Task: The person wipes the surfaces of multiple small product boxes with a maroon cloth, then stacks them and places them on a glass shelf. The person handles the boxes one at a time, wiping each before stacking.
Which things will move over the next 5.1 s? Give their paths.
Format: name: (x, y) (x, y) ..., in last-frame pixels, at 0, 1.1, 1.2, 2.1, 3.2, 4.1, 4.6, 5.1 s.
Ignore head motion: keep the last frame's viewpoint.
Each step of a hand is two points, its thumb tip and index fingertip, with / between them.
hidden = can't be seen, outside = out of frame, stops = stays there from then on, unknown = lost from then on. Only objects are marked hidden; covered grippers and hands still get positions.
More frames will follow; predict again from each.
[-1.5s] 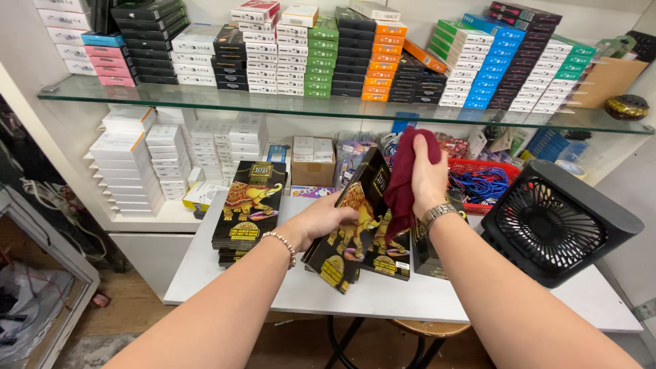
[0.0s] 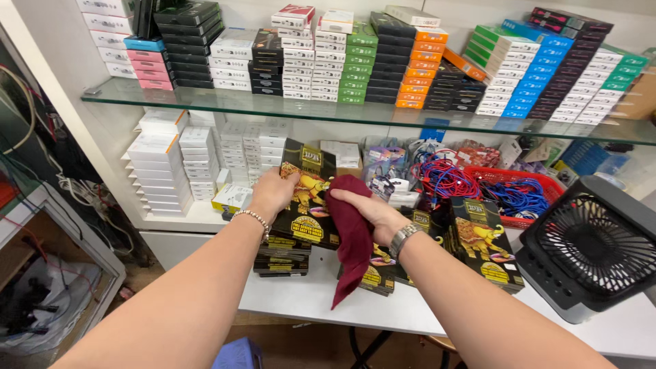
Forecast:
maroon cloth: (351, 234) (349, 255) (357, 256) (411, 266) (465, 229) (456, 193) (461, 209) (402, 189)
bunch of black and gold elephant boxes: (308, 195) (307, 198) (316, 198) (337, 205) stops
bunch of black and gold elephant boxes: (377, 262) (377, 262) (377, 262) (384, 227) (443, 220) (409, 238) (421, 224) (375, 164)
left hand: (298, 174)/(288, 173) (283, 184)/(309, 204) (294, 185)/(319, 204) (399, 228)/(377, 223) (436, 202)/(440, 210) (425, 232)/(435, 214) (427, 222)/(432, 207) (367, 143)/(374, 149)
right hand: (336, 191)/(335, 191) (349, 212)/(331, 224) (359, 213)/(341, 225) (429, 230)/(434, 242) (453, 195)/(464, 198) (463, 151)/(474, 155) (476, 162)/(456, 167) (389, 194)/(414, 178)

